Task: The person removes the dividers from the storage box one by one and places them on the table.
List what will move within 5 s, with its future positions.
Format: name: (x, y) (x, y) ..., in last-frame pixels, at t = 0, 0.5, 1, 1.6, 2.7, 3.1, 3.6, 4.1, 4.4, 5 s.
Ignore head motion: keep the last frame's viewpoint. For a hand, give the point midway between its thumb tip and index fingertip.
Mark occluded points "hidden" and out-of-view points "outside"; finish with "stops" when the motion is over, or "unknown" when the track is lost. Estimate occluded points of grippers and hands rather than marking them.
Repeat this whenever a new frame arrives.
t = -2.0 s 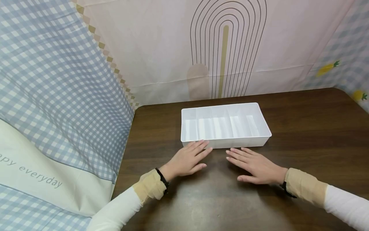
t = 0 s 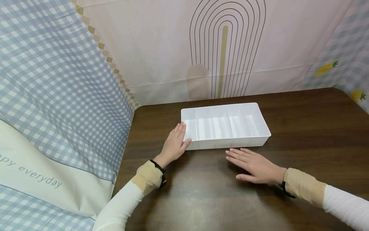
right hand: (233, 167) (233, 167) (232, 167) (232, 167) (227, 169) (226, 168) (224, 165) (221, 162) (219, 161) (216, 155)

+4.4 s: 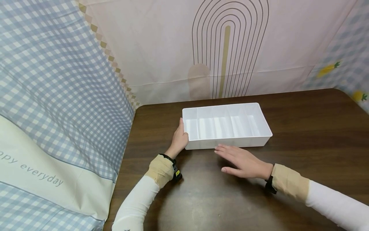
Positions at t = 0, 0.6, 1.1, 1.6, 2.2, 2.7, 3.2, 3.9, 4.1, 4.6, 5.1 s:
right hand: (220, 160) (217, 155) (213, 152) (211, 147) (208, 142) (206, 139) (207, 135) (204, 133) stops

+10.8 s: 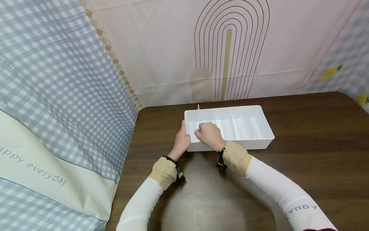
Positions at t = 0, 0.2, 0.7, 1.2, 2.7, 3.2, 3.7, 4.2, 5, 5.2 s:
white plastic divider: (198, 121) (198, 121) (198, 120) (198, 117) (200, 118) (200, 120) (202, 124) (203, 128) (207, 136) (208, 138)
right hand: (203, 132) (203, 132) (202, 131) (202, 129) (208, 128) (210, 131) (213, 136) (216, 140) (222, 148) (223, 150)

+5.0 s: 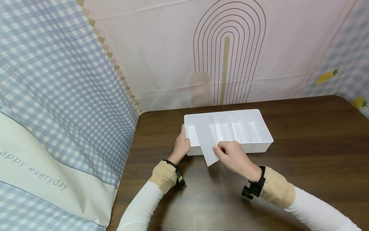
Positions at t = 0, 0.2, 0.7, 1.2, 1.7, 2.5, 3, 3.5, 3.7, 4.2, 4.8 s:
white plastic divider: (206, 139) (207, 142) (209, 148) (210, 153) (209, 158) (209, 165) (212, 169) (214, 173) stops
right hand: (221, 151) (222, 153) (224, 159) (224, 163) (225, 169) (225, 176) (226, 178) (227, 181) (227, 182) (228, 182) (228, 185)

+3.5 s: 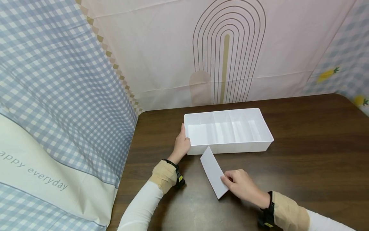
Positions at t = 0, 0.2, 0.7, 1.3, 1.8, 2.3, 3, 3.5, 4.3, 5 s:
right hand: (228, 181) (227, 181) (228, 181) (228, 185) (229, 186) (228, 188) (227, 192) stops

